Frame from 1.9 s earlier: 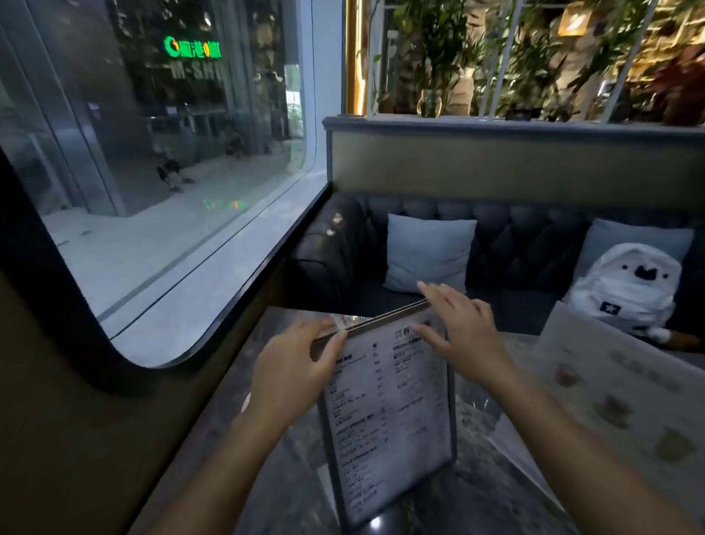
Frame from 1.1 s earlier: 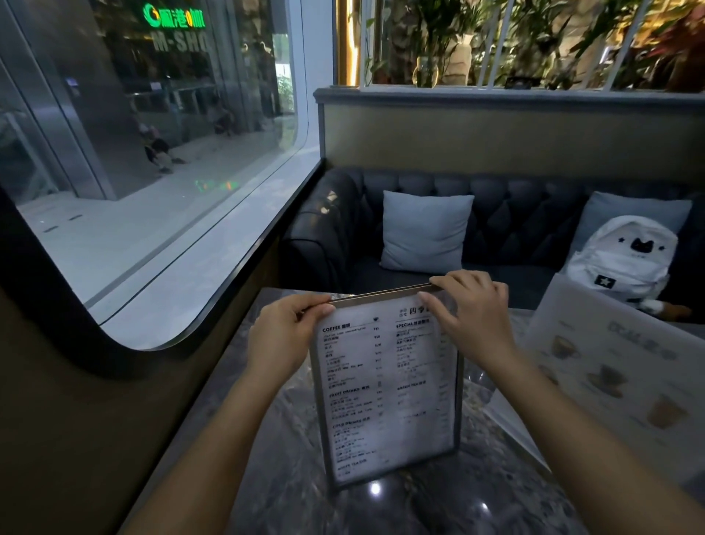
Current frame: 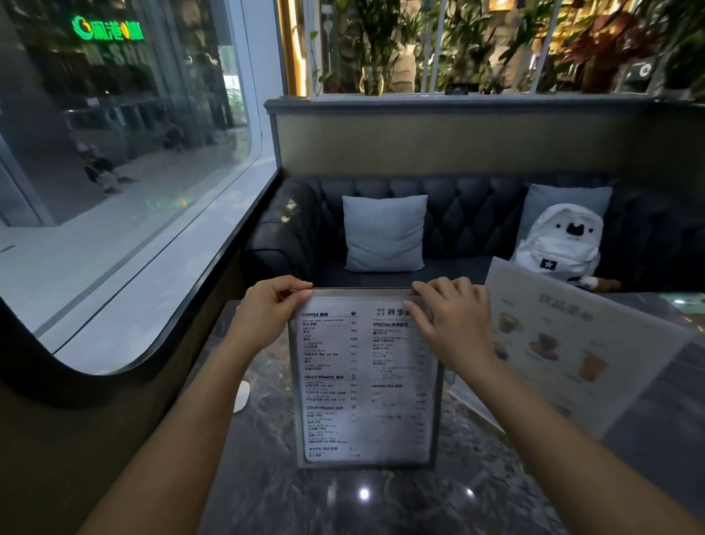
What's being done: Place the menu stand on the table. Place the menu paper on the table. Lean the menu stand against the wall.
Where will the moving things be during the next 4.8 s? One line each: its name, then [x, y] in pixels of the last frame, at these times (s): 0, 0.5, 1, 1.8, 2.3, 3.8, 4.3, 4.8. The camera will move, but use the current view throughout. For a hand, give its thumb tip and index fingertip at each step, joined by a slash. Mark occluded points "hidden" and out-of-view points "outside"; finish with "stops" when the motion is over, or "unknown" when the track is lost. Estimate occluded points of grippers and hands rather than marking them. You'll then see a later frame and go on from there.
white drink-picture menu in clear holder: [545, 355] [545, 355] [554, 373] [562, 386] [568, 395] [545, 403] stops
left hand: [310, 291]/[315, 289] [451, 257]/[442, 243] [529, 303]/[543, 267] [525, 295]/[545, 285] [540, 311]/[551, 297] [320, 317]/[286, 283] [298, 368]/[303, 361] [297, 391]/[302, 383]
right hand: [409, 304]/[418, 289] [531, 293]/[545, 269] [644, 333]/[626, 324] [625, 304]/[617, 303] [638, 315]/[627, 309] [411, 310]/[450, 278] [441, 375]/[430, 373] [437, 373]/[426, 370]

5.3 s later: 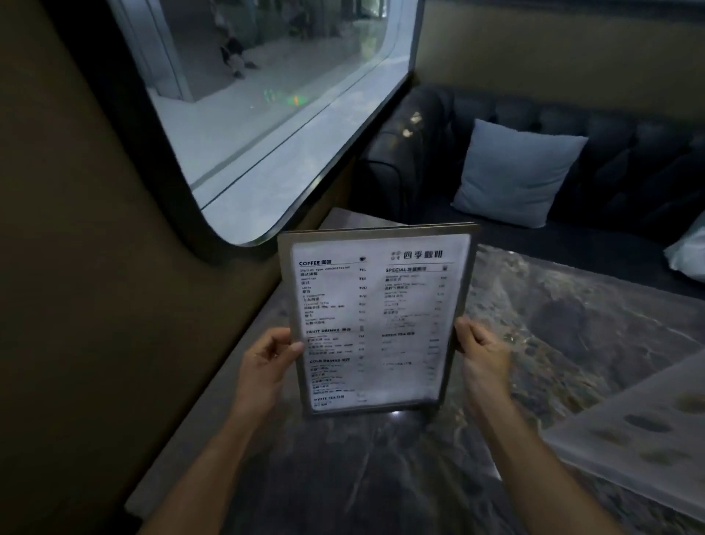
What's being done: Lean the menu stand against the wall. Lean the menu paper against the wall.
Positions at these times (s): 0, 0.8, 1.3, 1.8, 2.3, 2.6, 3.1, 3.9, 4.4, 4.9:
gray-framed text coffee menu stand: [376, 327] [260, 407] [256, 416] [257, 406] [231, 404] [199, 395] [149, 385] [107, 406] stops
left hand: [303, 344]/[301, 346] [199, 512]/[193, 517] outside outside outside outside [162, 533]/[153, 531] [218, 511]/[196, 517] [413, 445]/[387, 429] [590, 460]/[561, 431]
right hand: [455, 320]/[448, 314] [329, 334]/[320, 327] [342, 388]/[342, 365] [355, 442]/[342, 386] [333, 440]/[327, 380] [309, 430]/[301, 374] [262, 421]/[263, 361] [296, 415]/[296, 379] [460, 433]/[461, 393] [694, 510]/[695, 496]

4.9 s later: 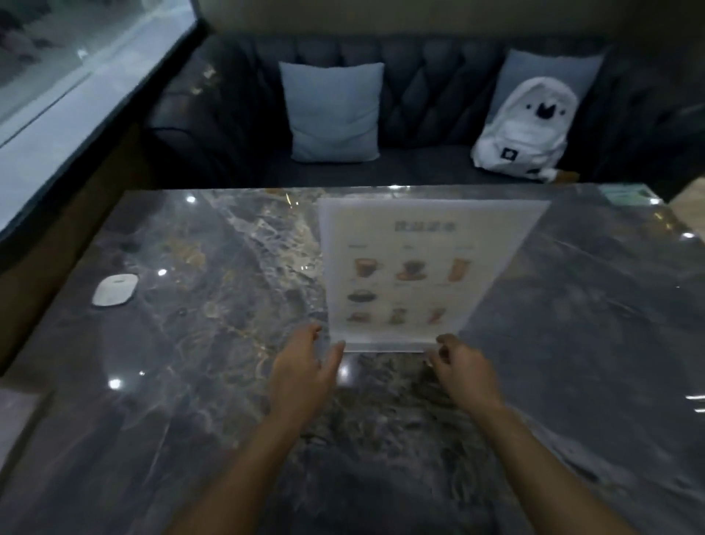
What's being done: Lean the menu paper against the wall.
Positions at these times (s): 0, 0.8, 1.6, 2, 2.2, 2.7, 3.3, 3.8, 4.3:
white drink-picture menu in clear holder: [408, 281] [373, 273] [125, 267] [57, 268] [57, 275] [24, 268] outside outside outside
left hand: [339, 344]/[321, 330] [298, 297]/[303, 308] [13, 323]/[28, 328] outside outside outside outside outside outside
right hand: [431, 349]/[438, 337] [424, 289]/[427, 286] [183, 260]/[190, 257] [113, 250]/[125, 249] [113, 250]/[122, 249] [80, 227]/[95, 238] [38, 209]/[55, 224] outside/[10, 224] outside/[1, 229]

